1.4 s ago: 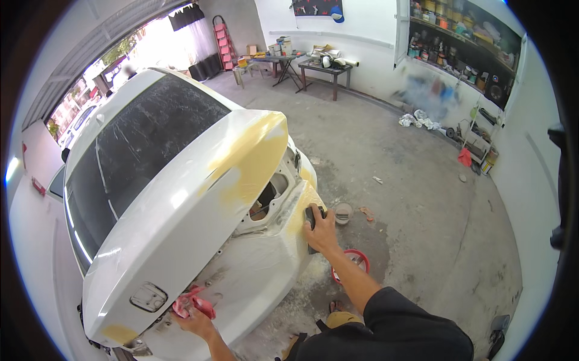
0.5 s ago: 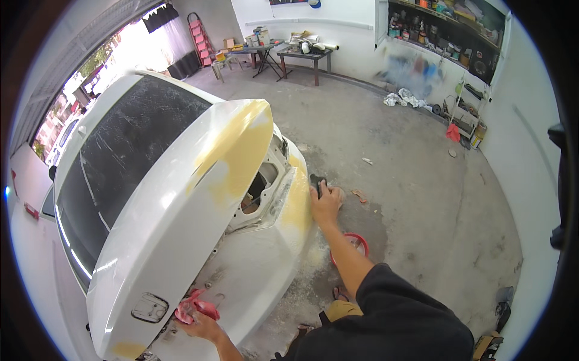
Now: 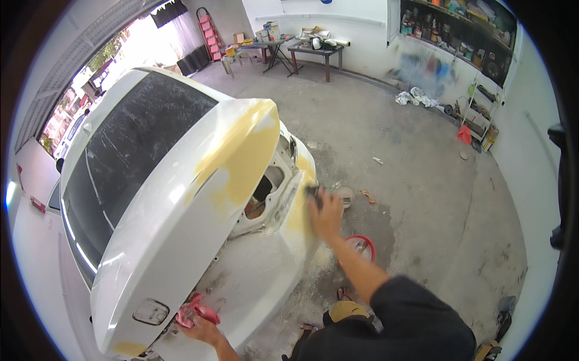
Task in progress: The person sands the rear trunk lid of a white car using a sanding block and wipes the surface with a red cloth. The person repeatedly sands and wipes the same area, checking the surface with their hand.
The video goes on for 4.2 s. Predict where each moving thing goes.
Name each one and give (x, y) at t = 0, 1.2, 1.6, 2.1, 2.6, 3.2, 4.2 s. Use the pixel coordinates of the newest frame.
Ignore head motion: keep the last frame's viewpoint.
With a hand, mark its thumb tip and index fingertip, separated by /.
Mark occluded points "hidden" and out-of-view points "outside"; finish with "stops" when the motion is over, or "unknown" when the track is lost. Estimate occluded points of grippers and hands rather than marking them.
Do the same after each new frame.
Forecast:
black sanding block: (314, 195) (309, 254) (308, 220) (298, 224) (320, 189) (302, 190) (307, 198)
right hand: (308, 205)/(318, 193) (318, 261)/(308, 254) (312, 233)/(307, 217) (312, 232)/(296, 226) (321, 208)/(314, 197) (308, 209)/(301, 192) (302, 203)/(311, 189)

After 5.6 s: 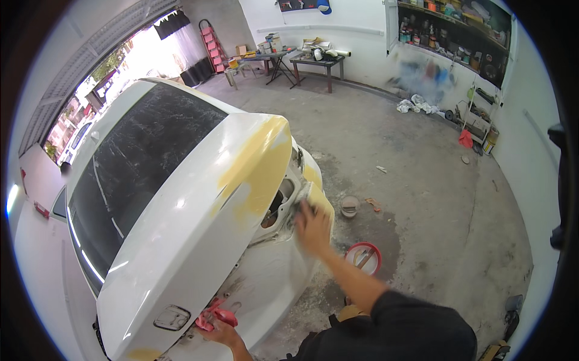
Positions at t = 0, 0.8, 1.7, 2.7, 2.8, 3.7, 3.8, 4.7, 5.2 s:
black sanding block: (301, 209) (316, 184) (297, 223) (308, 208) (315, 185) (298, 229) (299, 225) (317, 203) (315, 204)
right hand: (298, 215)/(304, 199) (312, 195)/(318, 181) (297, 228)/(295, 210) (306, 202)/(315, 197) (309, 196)/(317, 192) (294, 228)/(303, 210) (292, 229)/(302, 209) (312, 214)/(321, 207) (307, 213)/(320, 204)

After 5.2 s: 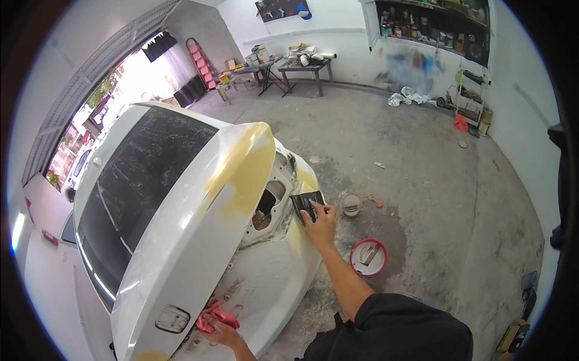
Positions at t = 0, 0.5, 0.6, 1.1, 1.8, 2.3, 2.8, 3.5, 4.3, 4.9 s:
black sanding block: (308, 204) (303, 230) (307, 207) (302, 193) (299, 216) (288, 242) (306, 205) (298, 244) (310, 248) (332, 204)
right hand: (301, 213)/(312, 203) (301, 231)/(313, 215) (301, 215)/(313, 201) (298, 205)/(310, 195) (294, 219)/(310, 205) (285, 240)/(300, 223) (300, 214)/(313, 201) (294, 244)/(309, 226) (309, 237)/(325, 224) (327, 218)/(339, 209)

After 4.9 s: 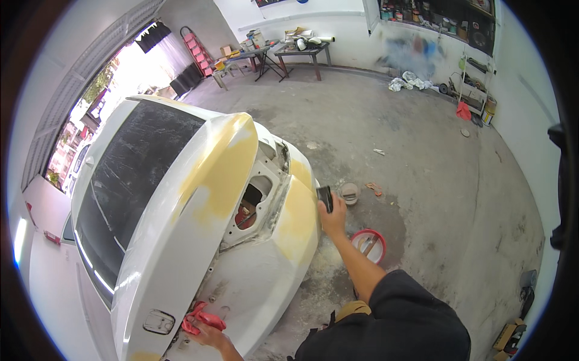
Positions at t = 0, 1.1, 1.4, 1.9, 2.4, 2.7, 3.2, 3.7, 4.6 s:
black sanding block: (325, 198) (306, 172) (301, 193) (295, 182) (293, 199) (300, 173) (298, 219) (306, 226) (394, 236)
red cloth: (203, 319) (212, 318) (216, 317) (213, 315) (213, 318) (211, 319) (209, 318) (207, 320) (306, 252)
left hand: (188, 316)/(187, 316) (201, 315)/(195, 316) (205, 314)/(198, 314) (203, 312)/(197, 314) (197, 317)/(196, 318) (195, 316)/(191, 318) (193, 314)/(191, 315) (192, 317)/(192, 316) (316, 263)/(299, 246)
right hand: (319, 214)/(332, 203) (302, 191)/(317, 177) (295, 198)/(304, 182) (289, 204)/(298, 188) (288, 206)/(297, 190) (295, 190)/(304, 177) (295, 225)/(304, 206) (302, 225)/(308, 205) (392, 225)/(387, 225)

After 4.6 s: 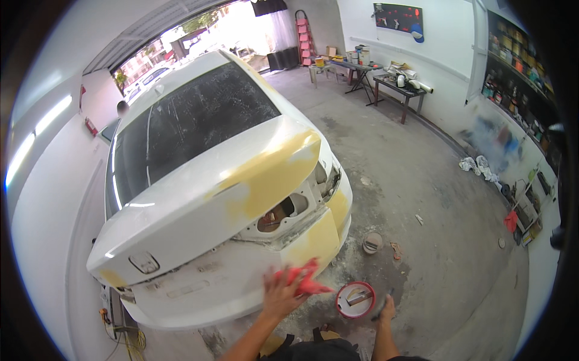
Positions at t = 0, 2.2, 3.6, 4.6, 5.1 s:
black sanding block: (384, 305) (373, 317) hidden outside outside
red cloth: (301, 279) (193, 345) (181, 319) (115, 273) (117, 274)
white car trunk lid: (199, 203) (199, 203) (199, 203) (167, 236) (176, 219)
left hand: (303, 292)/(299, 271) (176, 337)/(185, 333) (186, 321)/(173, 317) (122, 283)/(115, 281) (121, 281)/(115, 278)
right hand: (388, 295)/(384, 293) (368, 317)/(375, 314) (366, 320)/(371, 321) outside outside

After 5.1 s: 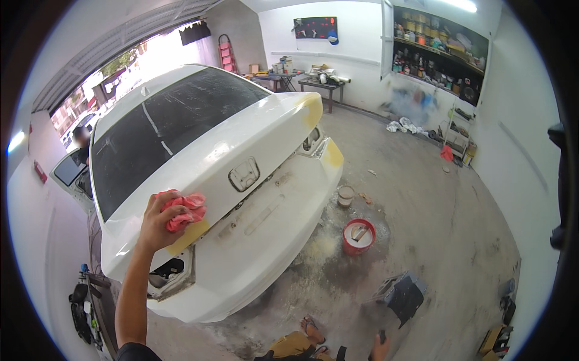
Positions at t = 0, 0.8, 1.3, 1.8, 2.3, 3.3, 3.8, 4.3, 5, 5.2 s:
black sanding block: (382, 337) outside (381, 335) (416, 295) (409, 259) (416, 296) (418, 313) (386, 352) outside outside
red cloth: (183, 209) (185, 233) (188, 210) (250, 158) (301, 119) (297, 119) (153, 196) (148, 192) (128, 199) (128, 199)
white car trunk lid: (217, 167) (231, 177) (225, 171) (222, 167) (218, 186) (214, 188) (214, 170) (222, 170) (215, 164) (206, 154)
left hand: (183, 226)/(183, 212) (182, 248)/(186, 236) (189, 221)/(185, 203) (252, 166)/(249, 149) (304, 127)/(301, 115) (300, 127)/(290, 116) (158, 200)/(153, 189) (148, 191)/(133, 174) (112, 258)/(107, 245) (110, 246)/(107, 235)
right hand: (376, 338)/(385, 337) outside outside (413, 291)/(419, 294) (405, 256)/(411, 260) (425, 305)/(425, 311) (414, 312)/(421, 313) (380, 352)/(391, 352) outside outside

